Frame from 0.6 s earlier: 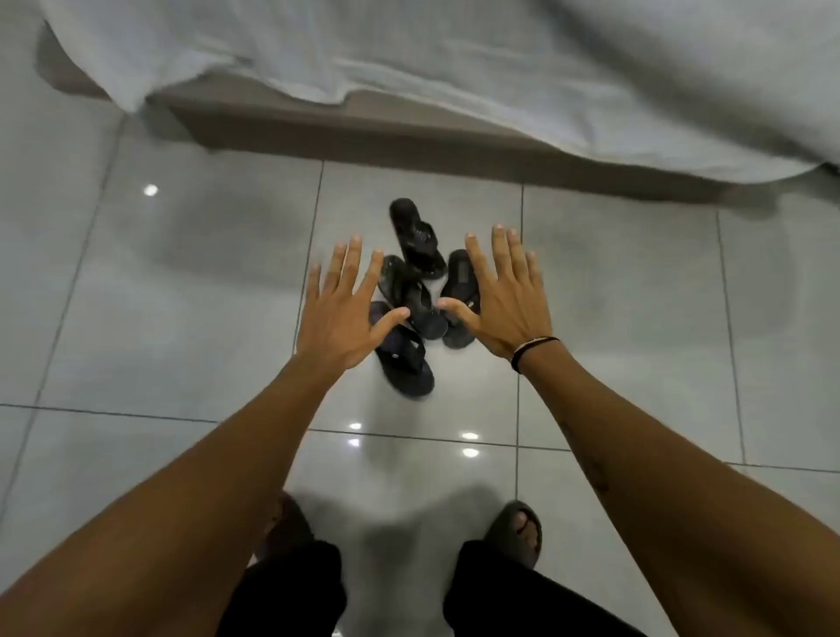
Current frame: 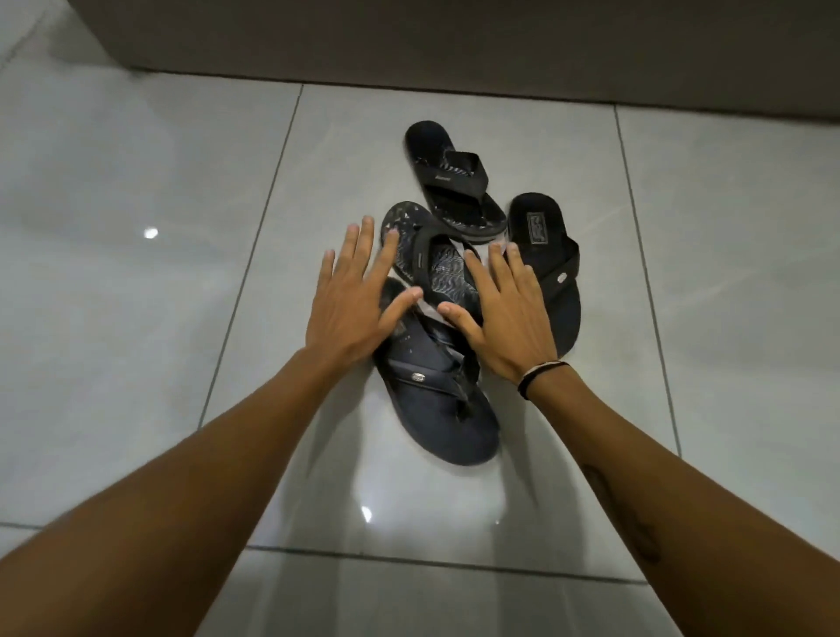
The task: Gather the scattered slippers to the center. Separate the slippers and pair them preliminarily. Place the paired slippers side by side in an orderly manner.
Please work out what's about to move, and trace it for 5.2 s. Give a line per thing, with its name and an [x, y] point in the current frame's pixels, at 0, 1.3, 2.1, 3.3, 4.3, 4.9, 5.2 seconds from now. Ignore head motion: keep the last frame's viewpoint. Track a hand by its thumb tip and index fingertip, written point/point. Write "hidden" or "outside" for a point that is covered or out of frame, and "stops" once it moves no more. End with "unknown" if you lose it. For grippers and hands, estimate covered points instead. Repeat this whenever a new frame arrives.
black flip-flop with worn patterned sole: [454, 181] [454, 181] [454, 181] [300, 186] [283, 304] [277, 315] [277, 315]
black flip-flop with worn patterned sole: [434, 260] [337, 285] [376, 319] [374, 323] [348, 313] stops
black flip-flop with heel label and silver stud: [433, 381] [422, 414] [558, 391] [563, 371] stops
black flip-flop with heel label and silver stud: [545, 271] [545, 271] [545, 271] [545, 271] [545, 271] [545, 271] [585, 241]
left hand: [415, 289]/[389, 231] [333, 280]/[282, 278] [374, 316]/[342, 319] [262, 217]/[235, 181] [297, 311]/[298, 282] [331, 288]/[322, 242] [563, 395]/[566, 306]
right hand: [442, 302]/[473, 252] [361, 394]/[372, 341] [516, 313]/[553, 291] [311, 265]/[299, 242] [364, 385]/[345, 292] [414, 309]/[438, 227] [600, 281]/[601, 233]

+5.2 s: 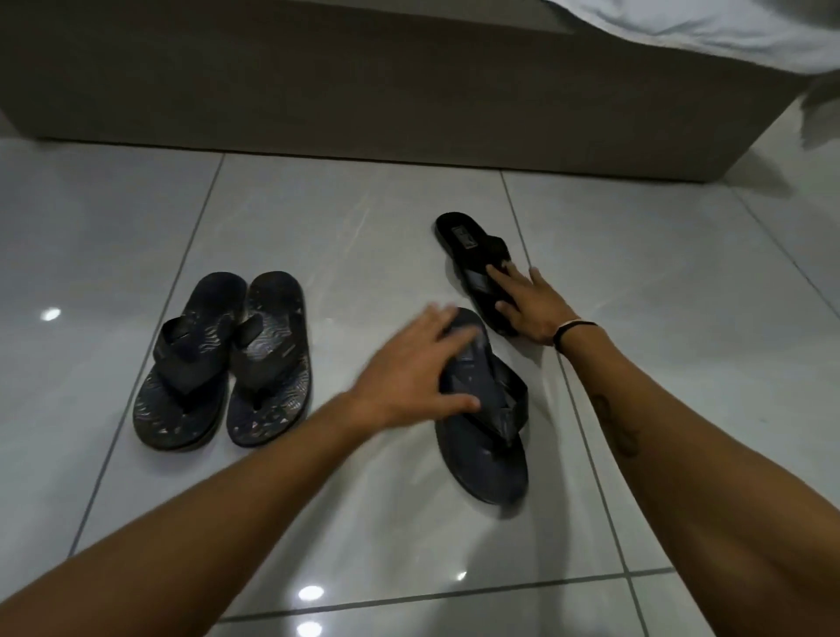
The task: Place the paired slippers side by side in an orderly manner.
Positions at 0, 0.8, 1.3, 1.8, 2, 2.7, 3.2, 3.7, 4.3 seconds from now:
black flip-flop with worn patterned sole: [192, 360] [192, 360] [192, 360] [192, 360] [192, 360] [192, 359] outside outside outside
black flip-flop with worn patterned sole: [270, 357] [270, 357] [270, 357] [270, 357] [270, 357] [266, 356] [60, 388] [31, 387] [25, 388]
black flip-flop with heel label and silver stud: [482, 405] [446, 352] [451, 345] stops
black flip-flop with heel label and silver stud: [482, 272] [516, 328] [528, 350] [533, 352] [525, 346] stops
left hand: [475, 403]/[470, 325] [450, 390]/[451, 304] [462, 397]/[455, 304] [463, 399]/[465, 294] [439, 381]/[421, 273] [210, 414]/[213, 315] outside/[29, 339] outside [361, 347]/[346, 261]
right hand: [500, 305]/[496, 266] [499, 340]/[504, 280] [517, 398]/[510, 317] [515, 395]/[518, 309] [474, 340]/[515, 247] [271, 399]/[273, 314] [28, 445]/[70, 352] outside/[36, 347] [443, 303]/[436, 259]

